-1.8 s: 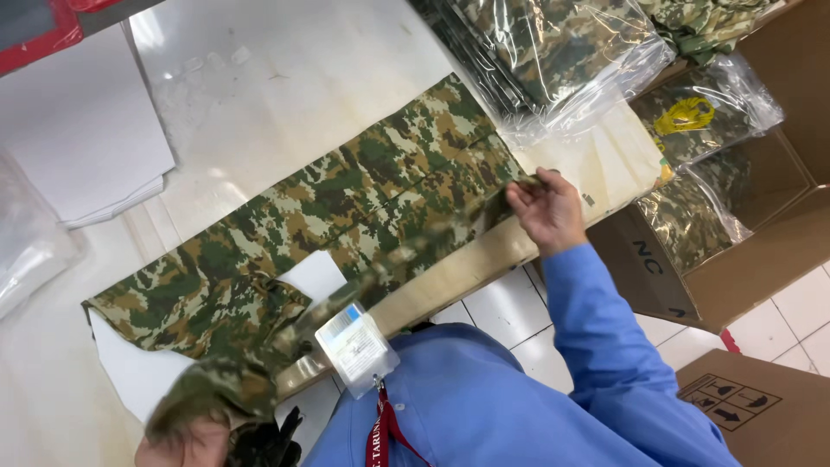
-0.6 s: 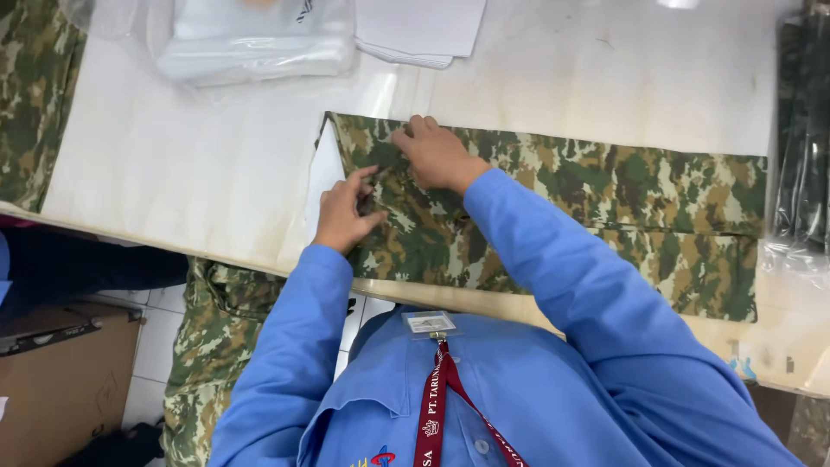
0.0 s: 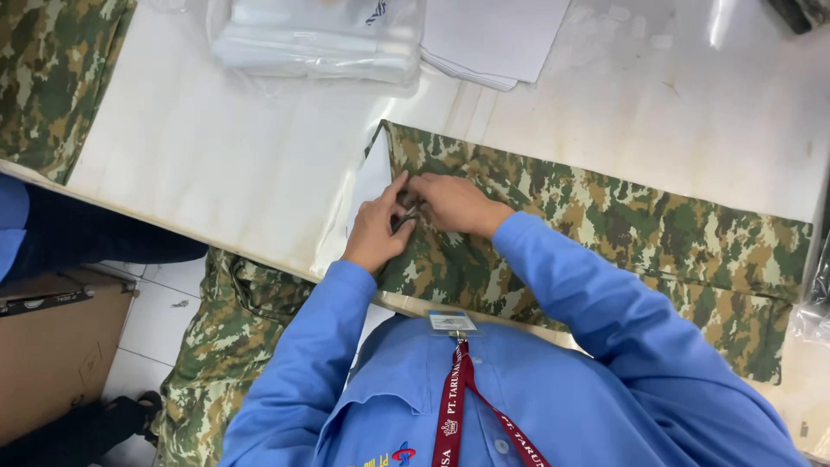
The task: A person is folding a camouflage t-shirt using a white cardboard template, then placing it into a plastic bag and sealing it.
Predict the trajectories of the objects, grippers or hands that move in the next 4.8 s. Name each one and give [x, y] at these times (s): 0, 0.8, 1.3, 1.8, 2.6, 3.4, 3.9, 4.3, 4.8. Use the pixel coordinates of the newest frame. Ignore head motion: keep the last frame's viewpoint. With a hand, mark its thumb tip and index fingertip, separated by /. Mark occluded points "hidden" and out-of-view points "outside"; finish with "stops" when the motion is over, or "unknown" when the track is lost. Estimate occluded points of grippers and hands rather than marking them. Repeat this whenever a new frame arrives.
camouflage t-shirt: [584, 240] [592, 240] [588, 246] [582, 242] [550, 226] [534, 256] [528, 261] [536, 251] [562, 293]
small clear plastic clip: hidden hidden hidden hidden [575, 71] [394, 207] [391, 207] [401, 210] hidden
left hand: [411, 230]/[403, 181] [396, 223]/[404, 217] [398, 219]/[397, 215] [401, 224]/[383, 198] [401, 222]/[366, 191] [397, 227]/[355, 187] [394, 228]/[354, 184] [392, 228]/[349, 182] [391, 229]/[358, 183]
right hand: [429, 214]/[417, 208] [422, 214]/[419, 212] [413, 204]/[405, 201] [640, 74]/[638, 61] [575, 73]/[584, 62] [390, 200]/[389, 207] [393, 203]/[386, 206] [399, 211]/[397, 213] [419, 212]/[391, 216]

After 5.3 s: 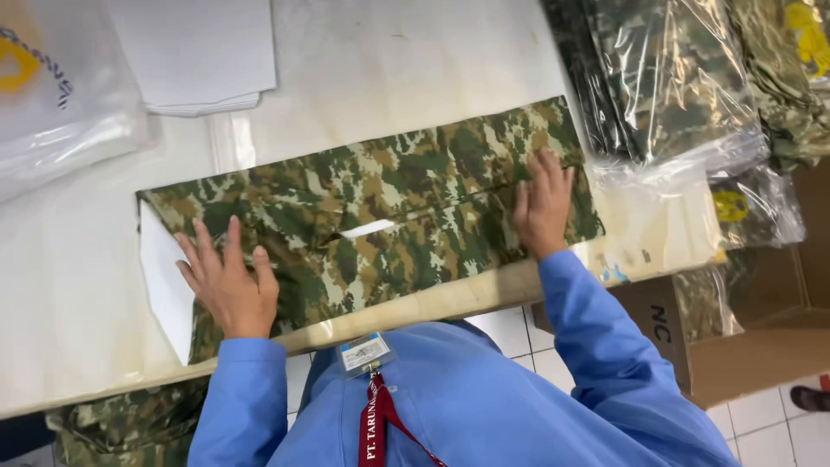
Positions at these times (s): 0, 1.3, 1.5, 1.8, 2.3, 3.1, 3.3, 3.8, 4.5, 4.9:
camouflage t-shirt: [383, 227] [380, 217] [412, 223] [402, 237] [396, 223] [271, 259] [280, 229] [285, 253] [291, 249] [365, 197]
white cardboard template: [165, 279] [165, 279] [165, 279] [165, 279] [165, 279] [165, 279] [154, 280] [124, 285] [165, 301] [363, 329]
left hand: [260, 256]/[236, 227] [366, 242]/[367, 226] [416, 201]/[410, 162] [451, 196]/[426, 150] [377, 248]/[370, 229] [104, 333]/[166, 297] [79, 353]/[171, 295] [185, 318]/[164, 293] [208, 364]/[189, 348] [332, 343]/[337, 336]
right hand: [522, 188]/[529, 163] [593, 171]/[594, 169] [568, 167]/[588, 164] [578, 163]/[592, 157] [565, 173]/[563, 146] [221, 252]/[181, 176] [162, 306]/[119, 258] [171, 261]/[138, 246] [180, 218]/[164, 207] [297, 314]/[291, 310]

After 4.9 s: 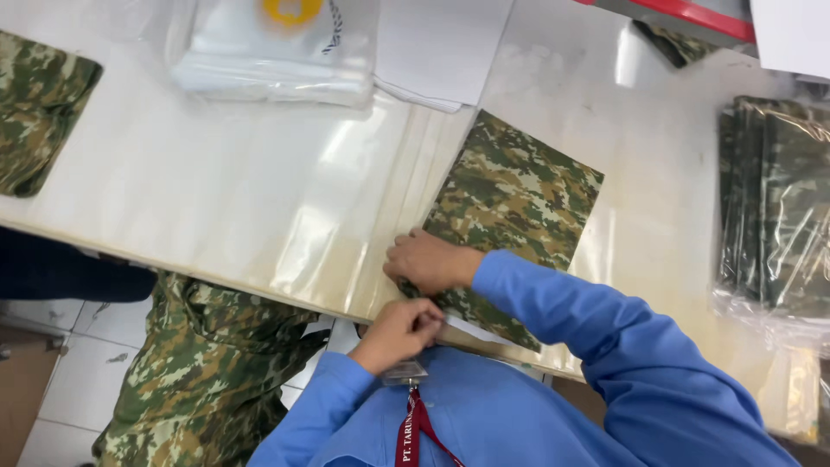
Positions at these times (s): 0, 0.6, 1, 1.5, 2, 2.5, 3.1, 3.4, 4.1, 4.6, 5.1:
camouflage t-shirt: [508, 221] [522, 244] [524, 235] stops
white cardboard template: [473, 331] [500, 345] [498, 334] stops
clear plastic bag with yellow emblem: hidden hidden hidden outside [278, 2] outside [298, 128] [424, 169] [561, 203] [556, 199] [572, 209]
left hand: [439, 331]/[444, 327] [456, 324]/[453, 316] [415, 273]/[414, 272] [314, 62]/[303, 60] [307, 62]/[302, 66] [282, 28]/[282, 42] [380, 201]/[372, 203] [471, 280]/[462, 256] [501, 305]/[498, 307] [539, 306]/[527, 313] [575, 301]/[551, 287]
right hand: [413, 292]/[407, 286] [532, 269]/[545, 231] [450, 227]/[452, 204] [369, 212]/[386, 169] [369, 207]/[386, 164] [370, 209]/[387, 166] [406, 166]/[406, 163] [502, 228]/[500, 215] [701, 290]/[644, 269] [552, 286]/[542, 298] [570, 285]/[560, 299]

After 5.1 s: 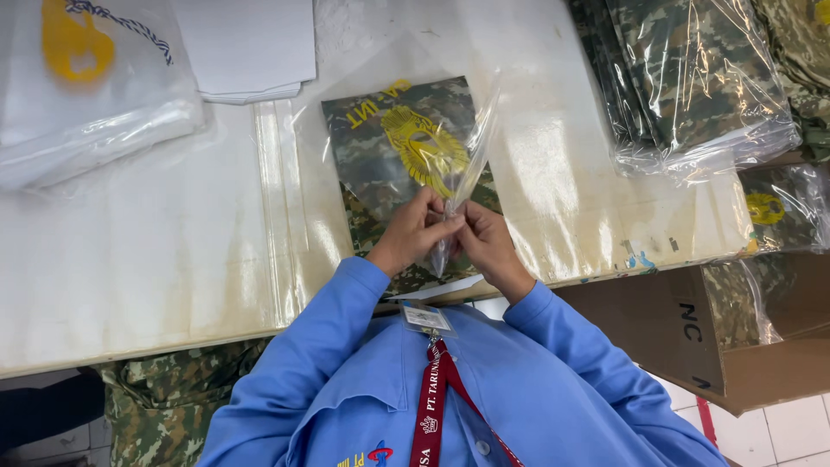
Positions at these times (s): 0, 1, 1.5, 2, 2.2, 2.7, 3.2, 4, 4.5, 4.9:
clear plastic bag with yellow emblem: [412, 149] [448, 158] [441, 157] [453, 154] [441, 152] [423, 159] [407, 150] [388, 194] [390, 110] outside
left hand: [461, 232]/[440, 228] [480, 219]/[480, 233] [490, 221]/[482, 243] [491, 215]/[486, 220] [507, 224]/[497, 225] [467, 281]/[444, 258] [415, 242]/[400, 229] [426, 349]/[396, 297] [379, 219]/[301, 152] [365, 128]/[308, 91]
right hand: [451, 220]/[450, 236] [503, 217]/[494, 235] [495, 226]/[491, 240] [510, 238]/[519, 222] [497, 252]/[497, 249] [445, 231]/[441, 218] [445, 235]/[441, 218] [442, 324]/[447, 275] [477, 167]/[517, 96] [420, 109]/[433, 45]

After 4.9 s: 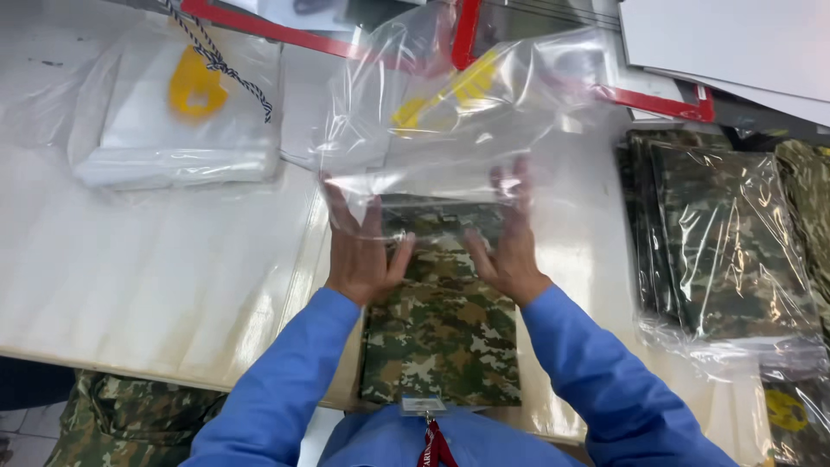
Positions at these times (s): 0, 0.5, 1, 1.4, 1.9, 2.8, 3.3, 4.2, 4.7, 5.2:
camouflage t-shirt: [441, 298] [441, 298] [441, 298] [441, 298] [455, 299] [445, 300] [432, 306] [446, 327] [454, 326] [449, 321]
clear plastic bag with yellow emblem: [454, 130] [460, 131] [470, 153] [470, 154] [461, 154] [454, 147] [452, 174] [461, 188] [462, 303] [449, 331]
left hand: [415, 242]/[378, 203] [434, 284]/[423, 228] [386, 276]/[388, 261] [494, 235]/[514, 192] [497, 209]/[504, 202] [482, 200]/[498, 186] [482, 246]/[498, 237] [379, 280]/[377, 283] [369, 407]/[364, 415] [353, 450]/[344, 452]
right hand: [469, 238]/[498, 195] [451, 227]/[456, 187] [459, 244]/[470, 208] [536, 244]/[554, 238] [516, 243]/[518, 233] [498, 236]/[495, 223] [493, 243]/[494, 246] [522, 306]/[525, 302] [527, 444]/[529, 448] outside

